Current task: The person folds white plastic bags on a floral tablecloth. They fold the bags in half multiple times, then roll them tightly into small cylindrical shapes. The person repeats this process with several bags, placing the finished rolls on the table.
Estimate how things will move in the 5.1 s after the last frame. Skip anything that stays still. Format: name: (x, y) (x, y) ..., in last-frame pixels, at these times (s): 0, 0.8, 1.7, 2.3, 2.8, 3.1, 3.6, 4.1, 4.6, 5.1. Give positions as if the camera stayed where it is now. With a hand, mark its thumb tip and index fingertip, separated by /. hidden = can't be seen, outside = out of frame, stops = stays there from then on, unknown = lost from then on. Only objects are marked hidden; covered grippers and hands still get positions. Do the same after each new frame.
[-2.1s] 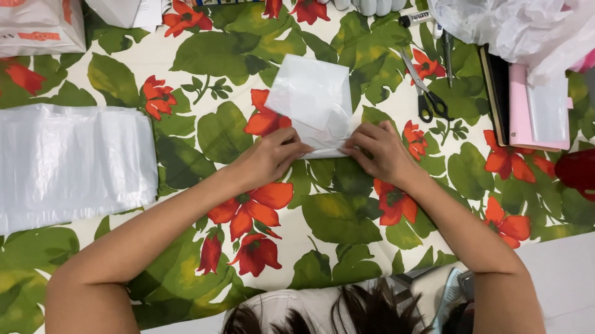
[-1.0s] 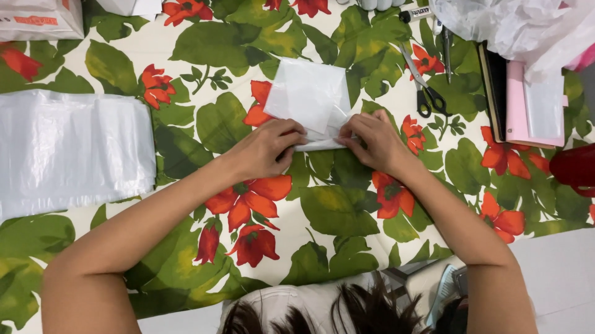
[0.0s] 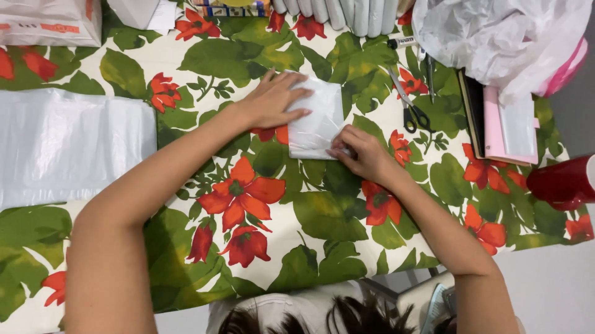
white plastic bag: (315, 121) (316, 109) (318, 97) (315, 96) (310, 94) (311, 95) (316, 94) stops
left hand: (307, 114)/(312, 94) (281, 84)/(286, 77) (314, 156)/(317, 144) (306, 149)/(310, 144) (301, 146)/(308, 141) (298, 149)/(302, 147) (300, 146)/(307, 141) (299, 151)/(304, 147) (301, 147)/(305, 143) (298, 141)/(313, 133)
right hand: (330, 153)/(335, 149) (333, 152)/(336, 149) (331, 148)/(334, 137) (337, 151)/(340, 147) (335, 145)/(338, 142) (336, 144)/(340, 135) (338, 146)/(340, 143) (339, 152)/(344, 141) (341, 142)/(343, 138) (339, 144)/(342, 140)

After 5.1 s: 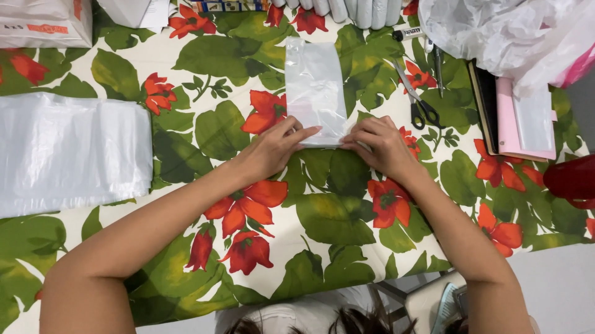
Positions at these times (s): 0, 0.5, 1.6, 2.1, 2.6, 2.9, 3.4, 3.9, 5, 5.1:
white plastic bag: (316, 96) (313, 97) (316, 102) (318, 106) (317, 109) (318, 110) (319, 115) (319, 120) (319, 125) (324, 123)
left hand: (299, 144)/(314, 135) (301, 150)/(304, 144) (298, 148)/(304, 145) (300, 149)/(300, 145) (299, 141)/(307, 139) (300, 147)/(305, 144) (302, 152)/(307, 144) (299, 143)/(305, 144) (287, 87)/(294, 80) (314, 140)/(315, 129)

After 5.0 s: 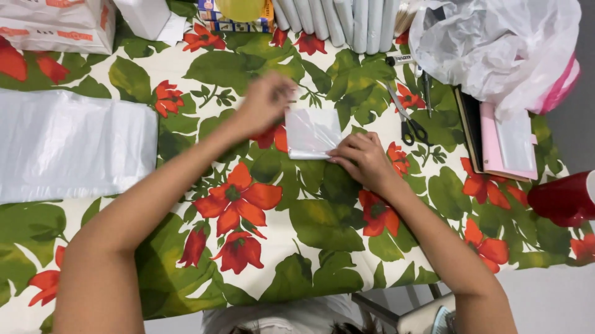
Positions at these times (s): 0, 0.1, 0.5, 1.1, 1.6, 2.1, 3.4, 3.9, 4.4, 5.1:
white plastic bag: (313, 135) (318, 133) (313, 140) (315, 140) (316, 141) (315, 142) (315, 149) (320, 151) (315, 149) (327, 152)
left hand: (285, 99)/(293, 93) (308, 148)/(310, 138) (300, 156)/(301, 153) (296, 158)/(301, 154) (297, 159)/(300, 156) (296, 155)/(296, 153) (297, 157)/(300, 146) (296, 159)/(293, 151) (297, 155)/(297, 145) (312, 174)/(312, 157)
right hand: (330, 159)/(329, 153) (332, 156)/(332, 153) (328, 157)/(334, 148) (330, 163)/(333, 154) (331, 154)/(337, 145) (330, 149)/(334, 147) (332, 154)/(333, 150) (335, 149)/(338, 145) (331, 153)/(330, 148) (345, 152)/(356, 130)

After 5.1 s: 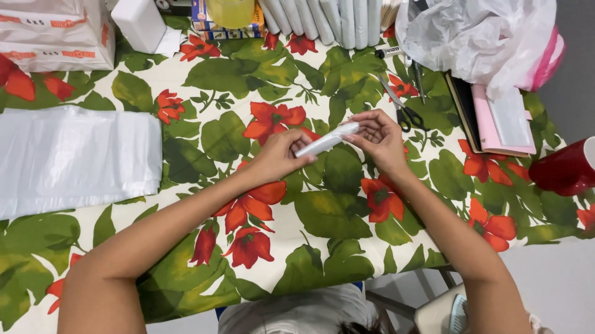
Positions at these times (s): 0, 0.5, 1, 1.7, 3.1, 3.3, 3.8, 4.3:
white plastic bag: (327, 141) (329, 154) (328, 150) (322, 157) (374, 166) (380, 160) (363, 181) (335, 183)
left hand: (315, 164)/(313, 148) (328, 169)/(326, 166) (334, 159)/(336, 157) (330, 142)/(334, 150) (336, 159)/(341, 158) (339, 163)/(343, 161) (334, 164)/(351, 162) (332, 170)/(347, 169)
right hand: (345, 139)/(353, 117) (341, 147)/(343, 123) (312, 195)/(353, 109) (312, 201)/(353, 119) (401, 206)/(375, 99) (397, 191)/(371, 93) (382, 239)/(381, 108) (329, 231)/(359, 139)

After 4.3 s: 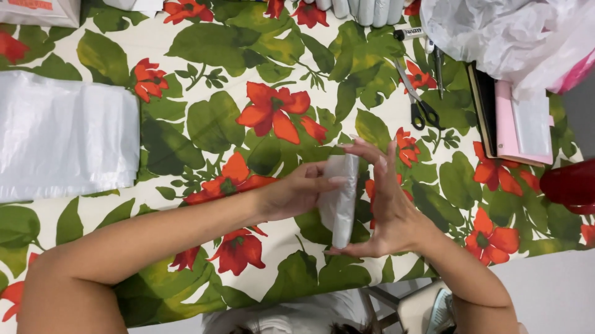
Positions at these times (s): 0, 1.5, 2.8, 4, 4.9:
white plastic bag: (342, 199) (334, 174) (326, 172) (324, 145) (329, 141)
left hand: (340, 182)/(354, 178) (340, 170)/(341, 146) (335, 177)/(336, 112) (316, 148)/(319, 138) (324, 157)/(327, 140)
right hand: (330, 251)/(382, 161) (325, 216)/(386, 126) (345, 155)/(345, 150) (350, 135)/(357, 125) (349, 128)/(354, 120)

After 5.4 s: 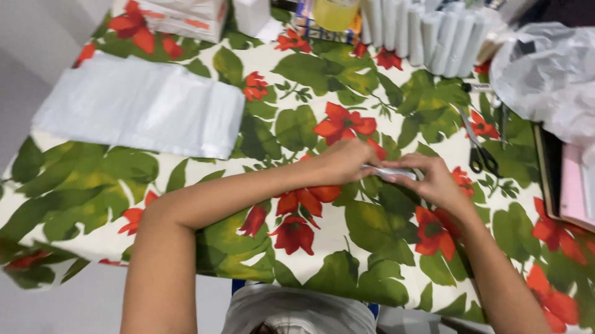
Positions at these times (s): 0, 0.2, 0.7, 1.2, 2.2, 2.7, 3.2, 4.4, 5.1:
white plastic bag: (392, 173) (389, 177) (383, 163) (378, 161) (368, 139) (368, 134) (393, 126) (447, 121) (446, 133)
white plastic bag: hidden hidden hidden hidden (280, 134) (286, 133) (313, 131) (359, 137) (340, 139)
stack of white plastic bags: (144, 106) (144, 106) (144, 106) (144, 106) (144, 106) (154, 100) (182, 108) (239, 109) (212, 114)
left hand: (374, 171)/(380, 171) (372, 175)/(378, 175) (341, 165)/(344, 123) (122, 96)/(84, 97) (345, 186)/(357, 142) (71, 52)/(56, 77) (128, 59)/(108, 65) (220, 101)/(203, 86) (407, 162)/(400, 156)
right hand: (388, 181)/(385, 164) (385, 185)/(383, 162) (391, 171)/(391, 160) (384, 170)/(385, 160) (375, 146)/(368, 143) (372, 139)/(370, 139) (395, 135)/(393, 135) (456, 129)/(444, 124) (450, 142)/(436, 140)

